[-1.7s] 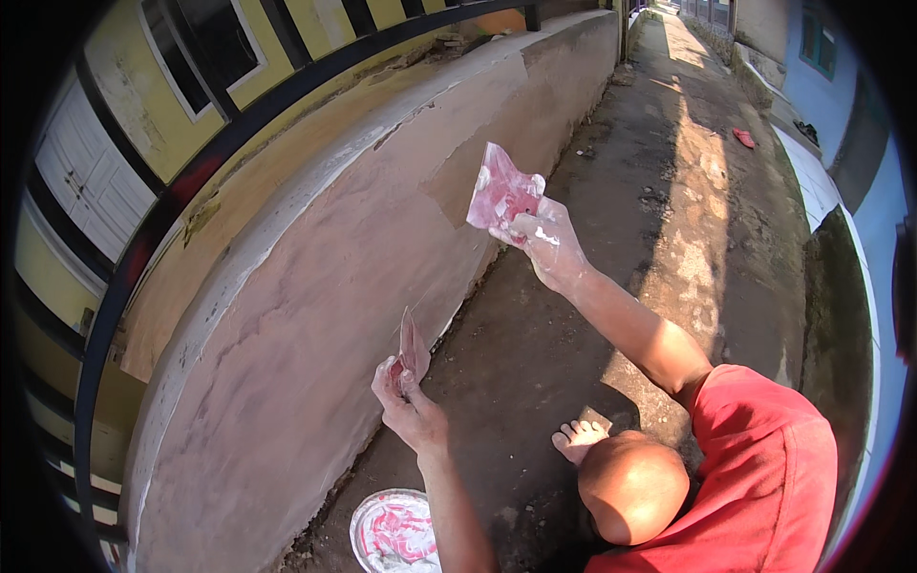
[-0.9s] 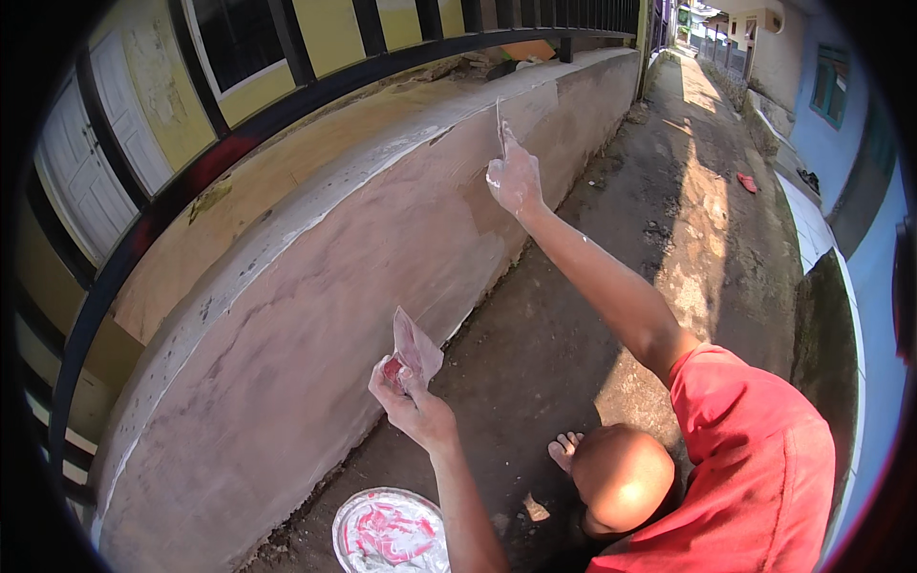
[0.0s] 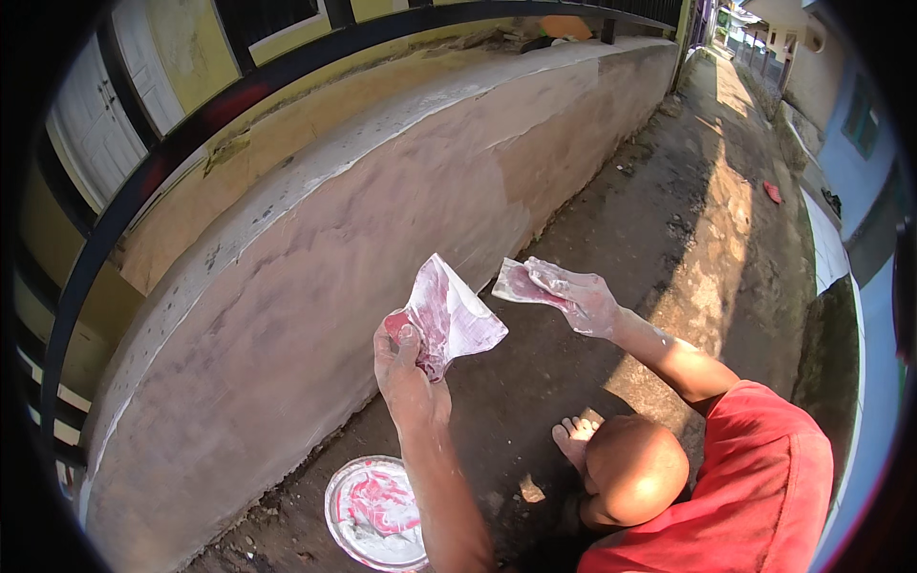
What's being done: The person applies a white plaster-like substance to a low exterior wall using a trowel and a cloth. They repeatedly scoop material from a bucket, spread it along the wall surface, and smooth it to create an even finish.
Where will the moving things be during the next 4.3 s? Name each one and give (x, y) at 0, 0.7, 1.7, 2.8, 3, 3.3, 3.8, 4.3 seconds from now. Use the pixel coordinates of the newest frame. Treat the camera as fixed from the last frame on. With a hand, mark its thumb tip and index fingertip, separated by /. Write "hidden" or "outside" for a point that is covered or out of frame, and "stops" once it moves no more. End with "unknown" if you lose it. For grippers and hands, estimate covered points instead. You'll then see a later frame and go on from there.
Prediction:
pink plastic plaster scraper: (527, 284) (534, 113) (390, 224) (587, 139) (552, 126) (530, 170) (494, 189) (471, 218)
plaster-coated scraper with red grip: (447, 318) (441, 325) (429, 350) (423, 385) (433, 376) (426, 380) stops
left hand: (408, 326)/(406, 311) (430, 346)/(415, 330) (419, 361)/(404, 349) (411, 396)/(395, 387) (419, 388)/(405, 378) (411, 390)/(400, 382) stops
right hand: (552, 297)/(534, 271) (529, 175)/(538, 130) (422, 278)/(411, 220) (586, 156)/(593, 132) (542, 153)/(557, 122) (540, 198)/(535, 168) (494, 219)/(496, 185) (477, 256)/(477, 209)

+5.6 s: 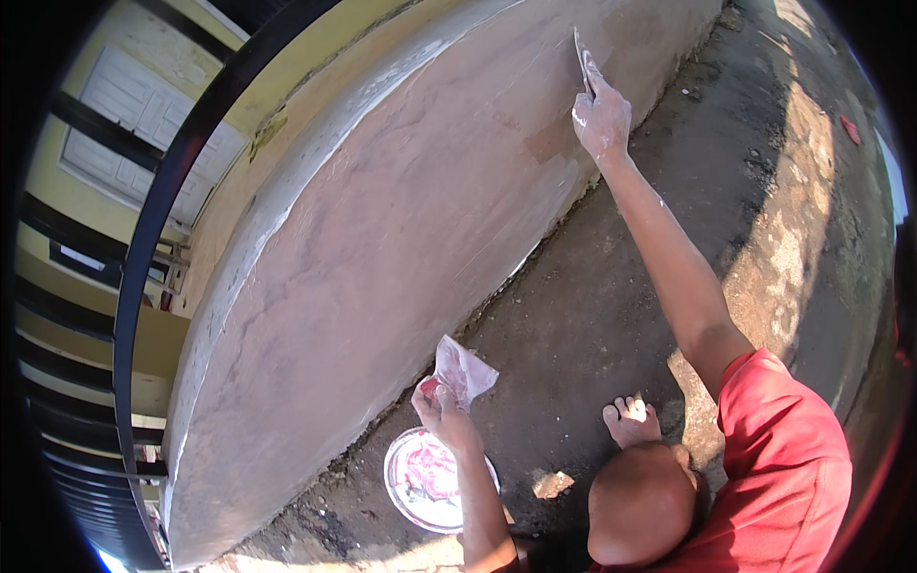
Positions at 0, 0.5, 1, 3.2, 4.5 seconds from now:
pink plastic plaster scraper: (583, 63) (493, 295) (437, 408) (447, 472) (499, 472)
plaster-coated scraper with red grip: (458, 374) (406, 482) (417, 532) (435, 479) (422, 506)
left hand: (442, 388)/(431, 380) (391, 486)/(386, 479) (406, 541)/(401, 537) (414, 479)/(409, 472) (411, 512)/(402, 506)
right hand: (583, 99)/(584, 64) (514, 318)/(496, 286) (456, 414)/(440, 402) (458, 484)/(458, 476) (495, 468)/(499, 463)

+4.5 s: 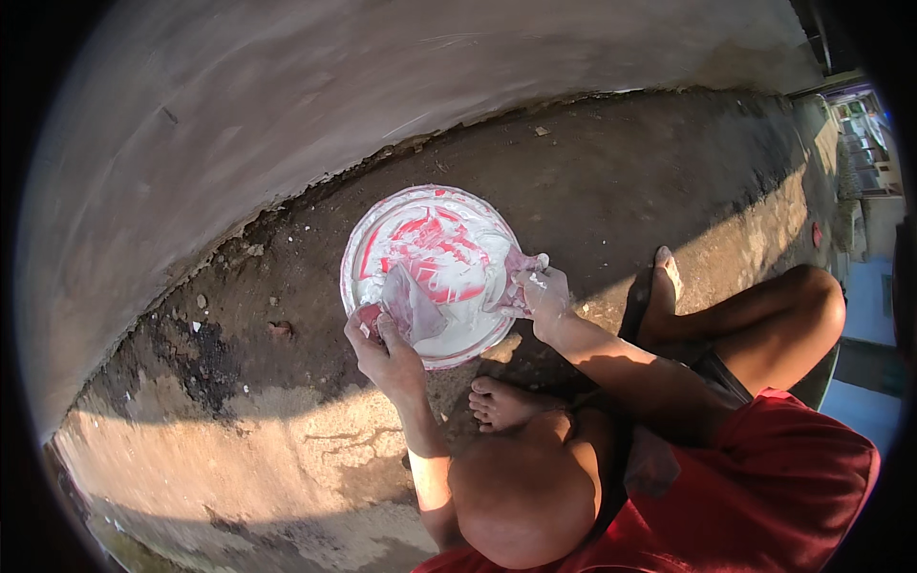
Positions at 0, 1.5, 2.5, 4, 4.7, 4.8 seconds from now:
pink plastic plaster scraper: (513, 284) (507, 221) (579, 149) (723, 135) (734, 151) (725, 155)
plaster-coated scraper with red grip: (404, 308) (421, 246) (494, 163) (712, 117) (714, 145) (704, 144)
left hand: (383, 315)/(365, 305) (388, 252)/(385, 228) (460, 168)/(448, 152) (703, 93)/(698, 95) (707, 123)/(709, 128) (697, 123)/(701, 127)
right hand: (513, 276)/(515, 272) (529, 266)/(507, 246) (600, 163)/(581, 150) (732, 143)/(722, 135) (741, 168)/(733, 149) (735, 171)/(725, 155)

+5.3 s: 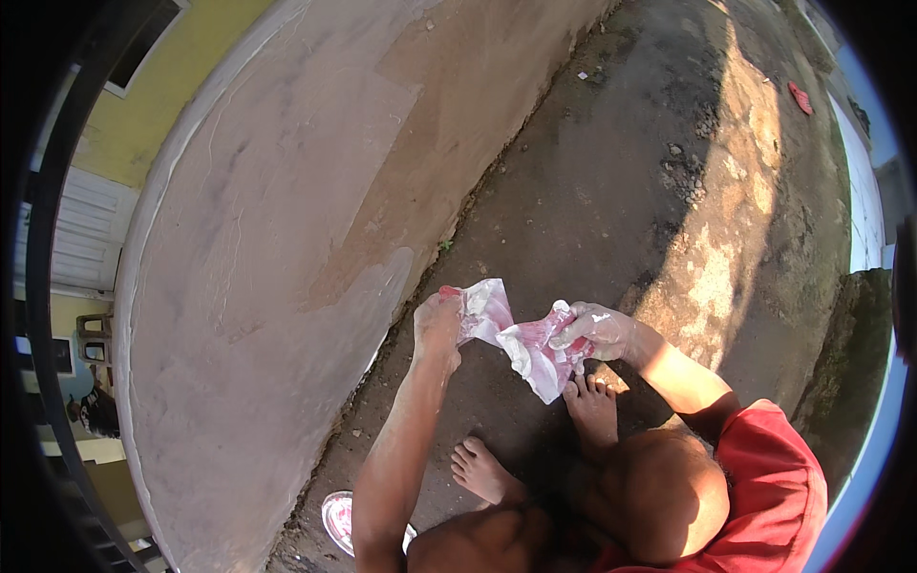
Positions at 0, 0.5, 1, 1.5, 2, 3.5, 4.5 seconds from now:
pink plastic plaster scraper: (545, 348) (526, 104) (440, 141) (364, 149) (352, 184) (509, 108) (396, 299)
plaster-coated scraper with red grip: (481, 311) (415, 377) (404, 378) (411, 380) (402, 373) (354, 416) (363, 460)
left hand: (457, 299)/(465, 295) (385, 377)/(390, 364) (374, 384)/(380, 373) (379, 387)/(384, 375) (372, 380)/(380, 367) (326, 429)/(335, 414) (341, 469)/(346, 454)
right hand: (558, 337)/(550, 338) (541, 111)/(528, 88) (456, 171)/(459, 119) (373, 195)/(374, 127) (379, 228)/(357, 169) (502, 156)/(504, 112) (410, 324)/(400, 260)

